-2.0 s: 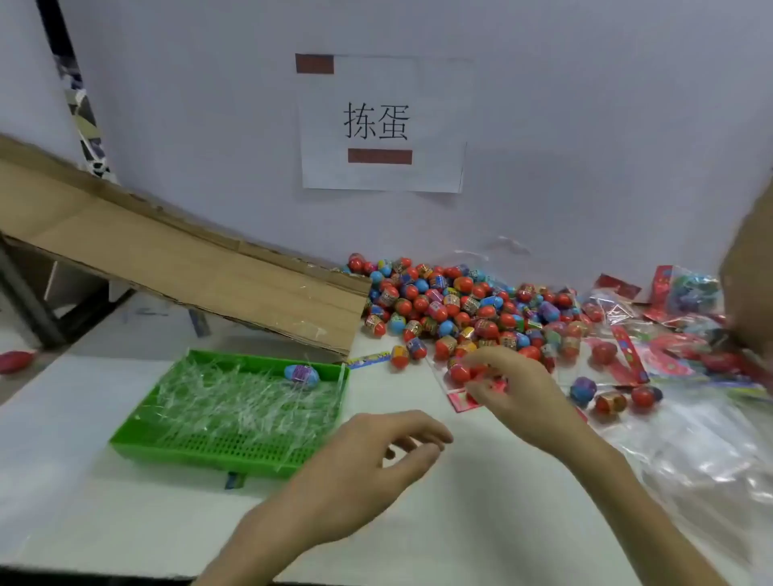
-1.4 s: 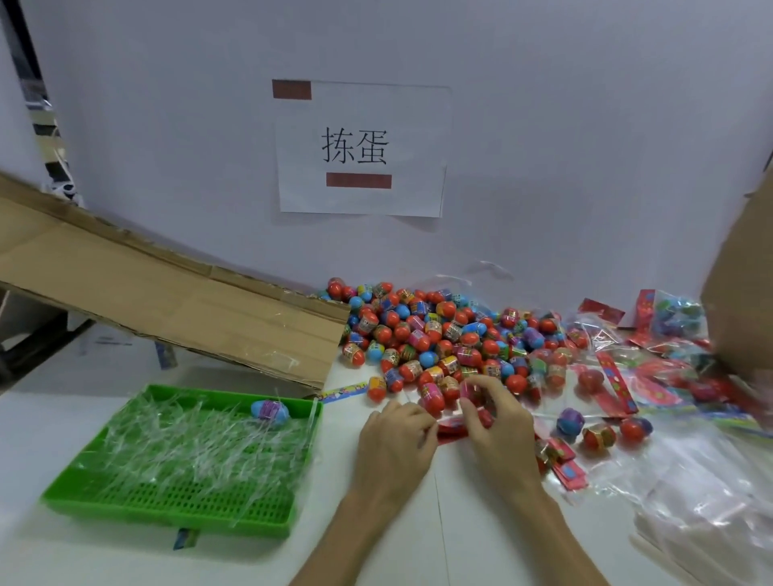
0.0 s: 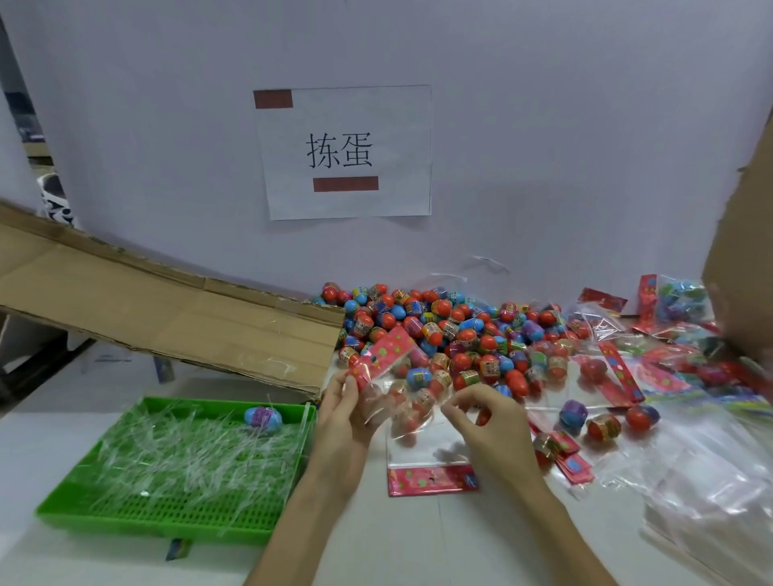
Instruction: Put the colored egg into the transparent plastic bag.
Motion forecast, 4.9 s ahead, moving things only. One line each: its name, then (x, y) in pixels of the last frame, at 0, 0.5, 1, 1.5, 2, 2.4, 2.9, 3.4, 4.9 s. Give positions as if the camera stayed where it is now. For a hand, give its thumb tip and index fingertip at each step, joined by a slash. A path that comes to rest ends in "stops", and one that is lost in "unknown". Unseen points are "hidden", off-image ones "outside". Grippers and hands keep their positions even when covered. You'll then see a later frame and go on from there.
transparent plastic bag with red header: (402, 381) (426, 396) (365, 392) (343, 379) (368, 378) (379, 382) (358, 386) (363, 384) (373, 382)
red egg with pink wrapper: (482, 414) (464, 428) (468, 395) (441, 386) (421, 394) (412, 405) (374, 393) (378, 399) (368, 395)
red egg with orange wrapper: hidden hidden (437, 410) (437, 410) (437, 410) (437, 410) (440, 405) (428, 383) (429, 381)
left hand: (358, 377)/(370, 373) (441, 410)/(439, 390) (375, 385)/(382, 378) (383, 391)/(403, 389) (400, 395)/(417, 397) (403, 390)/(423, 392) (374, 382)/(391, 381) (383, 383)/(403, 386) (406, 393)/(418, 391)
right hand: (443, 407)/(444, 405) (432, 408)/(428, 408) (445, 406)/(465, 378) (431, 401)/(443, 374) (425, 408)/(432, 386) (425, 412)/(416, 383) (433, 418)/(432, 380) (434, 395)/(437, 374) (433, 394)/(439, 378)

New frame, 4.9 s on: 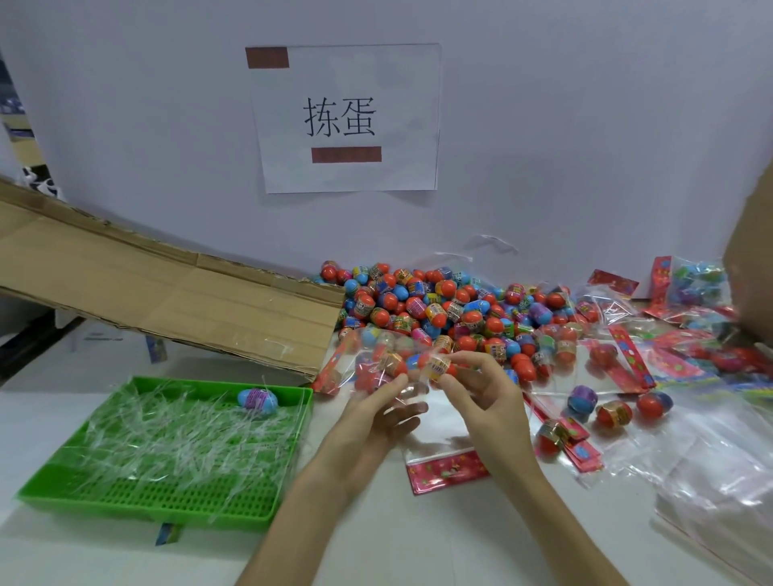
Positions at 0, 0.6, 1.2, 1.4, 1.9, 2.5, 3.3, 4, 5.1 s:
transparent plastic bag with red header: (374, 365) (377, 370) (368, 374) (360, 372) (368, 368) (374, 363) (372, 365) (431, 377) (401, 391)
red egg with pink wrapper: (370, 378) (389, 388) (385, 390) (379, 390) (384, 386) (369, 374) (395, 390) (424, 408) (382, 408)
red egg with orange wrapper: (435, 365) (377, 358) (363, 354) (353, 351) (367, 349) (381, 350) (374, 375) (424, 376) (378, 371)
blue egg with printed wrapper: (417, 361) (417, 361) (425, 360) (422, 345) (409, 364) (407, 350) (391, 350) (452, 367) (402, 374)
red egg with brown wrapper: hidden (442, 365) (452, 373) (458, 365) (446, 375) (445, 369) (446, 380) (446, 392) (416, 411)
left hand: (410, 378)/(422, 375) (400, 375)/(412, 378) (386, 373)/(398, 373) (377, 365)/(395, 368) (390, 368)/(409, 374) (414, 381)/(422, 380) (376, 356)/(408, 372) (400, 365)/(399, 333) (373, 349)/(385, 351)
right hand: (438, 378)/(444, 362) (430, 400)/(406, 380) (427, 369)/(428, 350) (425, 362)/(427, 346) (412, 378)/(422, 377) (411, 366)/(416, 363) (416, 369)/(410, 308) (447, 329)/(444, 327) (408, 351)/(406, 349)

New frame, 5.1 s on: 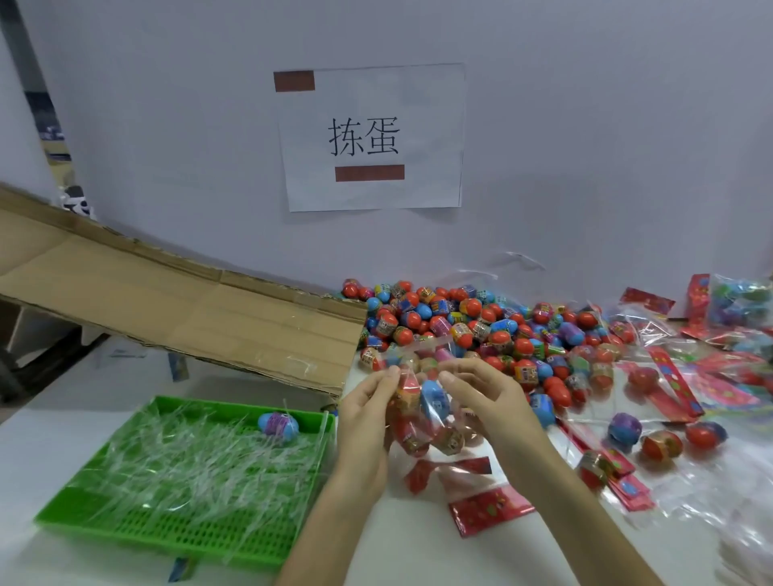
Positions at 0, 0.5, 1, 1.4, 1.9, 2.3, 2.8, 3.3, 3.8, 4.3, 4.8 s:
transparent plastic bag with red header: (430, 417) (429, 422) (410, 411) (416, 415) (418, 424) (428, 429) (435, 443) (442, 448) (451, 445) (434, 449) (435, 443)
red egg with pink wrapper: (411, 435) (410, 442) (393, 432) (395, 439) (395, 443) (407, 452) (419, 461) (417, 464) stops
red egg with orange wrapper: (407, 395) (415, 400) (399, 392) (404, 397) (409, 404) (420, 412) (430, 425) (440, 432) (446, 434) (430, 434) (425, 427)
blue egg with printed wrapper: (435, 400) (442, 412) (425, 391) (433, 391) (435, 408) (446, 416) (450, 434) (456, 442) (464, 442) (454, 438) (447, 433)
red egg with brown wrapper: (448, 439) (446, 448) (428, 435) (431, 436) (430, 445) (439, 455) (444, 463) (443, 474) (447, 477) (440, 475) (439, 469)
left hand: (400, 371)/(412, 373) (404, 367)/(419, 373) (382, 363)/(401, 366) (390, 363)/(409, 368) (388, 366)/(409, 368) (402, 368)/(417, 363) (420, 381)/(436, 369) (429, 392)/(452, 376) (440, 392)/(461, 377) (414, 384)/(411, 350) (401, 392)/(437, 376)
right hand: (439, 374)/(435, 371) (429, 396)/(436, 407) (410, 415)/(410, 396) (419, 397)/(421, 385) (446, 372)/(439, 377) (457, 369)/(457, 358) (428, 381)/(427, 368) (436, 382)/(433, 376) (451, 375)/(451, 375) (517, 340)/(516, 339) (478, 366)/(479, 339)

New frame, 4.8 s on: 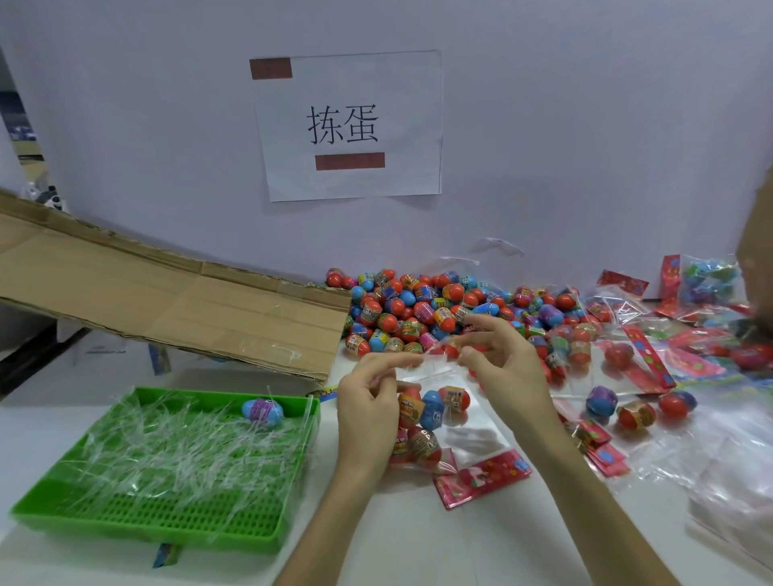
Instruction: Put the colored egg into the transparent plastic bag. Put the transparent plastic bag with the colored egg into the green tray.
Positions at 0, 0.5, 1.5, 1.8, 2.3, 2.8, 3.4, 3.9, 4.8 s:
transparent plastic bag with red header: (419, 420) (412, 407) (426, 424) (424, 426) (426, 430) stops
red egg with pink wrapper: (400, 445) (407, 438) (416, 451) (421, 452) (420, 454) (419, 458) stops
red egg with orange wrapper: (409, 406) (408, 398) (408, 414) (414, 413) (413, 415) (410, 419) stops
blue egg with printed wrapper: (431, 411) (434, 396) (429, 393) hidden hidden hidden hidden hidden hidden
red egg with brown wrapper: (424, 446) (437, 428) (439, 437) (445, 436) (444, 437) (442, 440) stops
left hand: (385, 374)/(419, 356) (374, 360)/(388, 345) (312, 285)/(320, 285) (236, 316)/(243, 314) (157, 454)/(176, 422) (157, 443)/(179, 408) (181, 445)/(200, 410) (181, 429)/(196, 410) (175, 406)/(182, 385)
right hand: (460, 345)/(460, 318) (416, 364)/(418, 377) (405, 383)/(407, 383) (413, 384)/(411, 383) (411, 383)/(409, 384) (409, 386)/(405, 387) stops

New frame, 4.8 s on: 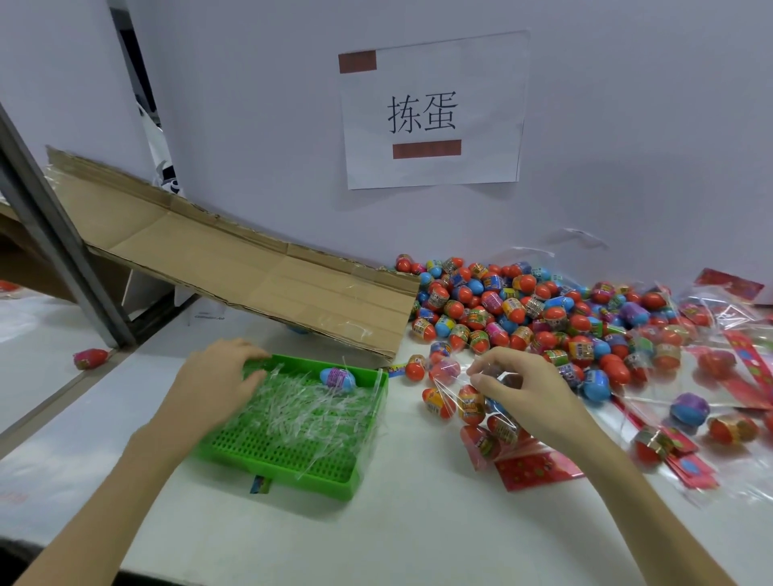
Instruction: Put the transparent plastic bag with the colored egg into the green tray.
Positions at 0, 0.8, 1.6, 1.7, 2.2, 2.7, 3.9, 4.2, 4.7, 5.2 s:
transparent plastic bag with red header: (486, 418) (507, 357) (481, 354) (479, 353) (484, 361) (487, 365) (490, 368) (487, 370) (486, 372) (490, 376)
red egg with pink wrapper: (479, 442) (485, 375) (463, 373) (460, 374) (466, 382) (469, 385) (472, 384) (470, 386) (470, 389) (475, 395)
red egg with orange wrapper: (471, 406) (500, 342) (475, 342) (472, 341) (471, 349) (477, 353) (480, 351) (478, 352) (475, 355) (474, 363)
blue egg with printed wrapper: hidden (528, 352) (501, 345) (499, 346) (499, 350) (505, 355) (506, 353) (504, 355) (505, 358) (513, 361)
red egg with brown wrapper: (504, 429) (517, 383) (492, 377) (490, 379) (498, 385) (501, 388) (506, 385) (501, 387) (501, 390) (506, 394)
left hand: (265, 366)/(270, 350) (487, 328)/(495, 319) (451, 326)/(472, 320) (448, 327)/(467, 318) (450, 337)/(452, 331) (460, 342)/(459, 342) (471, 345)/(474, 329) (468, 345)/(474, 329) (467, 346)/(464, 343) (464, 347)/(456, 363)
right hand: (471, 372)/(468, 373) (524, 323)/(523, 311) (512, 331)/(513, 337) (510, 330)/(511, 336) (512, 334)/(506, 323) (509, 341)/(506, 332) (520, 333)/(502, 317) (517, 334)/(498, 327) (511, 338)/(517, 347) (527, 337)/(537, 356)

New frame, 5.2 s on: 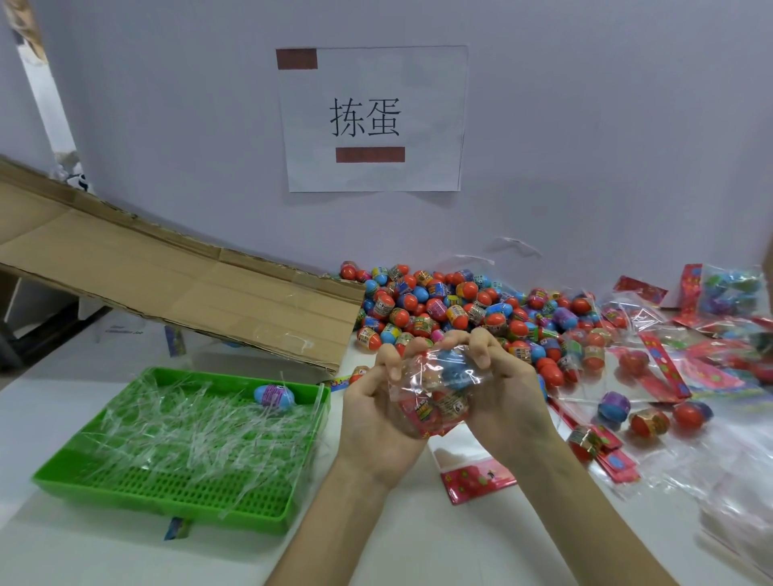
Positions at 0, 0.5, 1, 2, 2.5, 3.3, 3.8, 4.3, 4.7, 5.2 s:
transparent plastic bag with red header: (435, 387) (450, 389) (460, 394) (437, 374) (435, 372) (420, 360) (442, 383) (435, 382) (417, 354) (447, 327)
red egg with pink wrapper: (419, 408) (432, 403) (443, 410) (421, 390) (421, 393) (408, 378) (457, 402) (451, 403) (432, 374) (455, 343)
red egg with orange wrapper: (418, 375) (435, 365) (440, 371) (420, 355) (419, 354) (389, 353) (422, 394) (418, 396) (397, 382) (420, 341)
blue egg with printed wrapper: (457, 371) (469, 367) (473, 371) (443, 350) (446, 350) (412, 336) (428, 371) (418, 369) (391, 355) (420, 316)
red egg with brown wrapper: (451, 405) (472, 406) (483, 410) (457, 387) (455, 387) (439, 357) (460, 370) (452, 371) (421, 342) (452, 314)
left hand: (408, 358)/(400, 375) (414, 358)/(413, 371) (445, 374)/(418, 376) (408, 355)/(412, 340) (407, 356)/(411, 339) (380, 363)/(367, 344) (426, 356)/(433, 352) (420, 352)/(425, 345) (385, 338)/(393, 333) (429, 367)/(429, 362)
right hand: (469, 345)/(479, 365) (478, 347)/(491, 364) (484, 348)/(494, 365) (457, 341)/(438, 316) (456, 344)/(444, 307) (446, 353)/(448, 358) (461, 349)/(456, 346) (458, 342)/(460, 345) (447, 363)/(447, 367) (475, 336)/(473, 332)

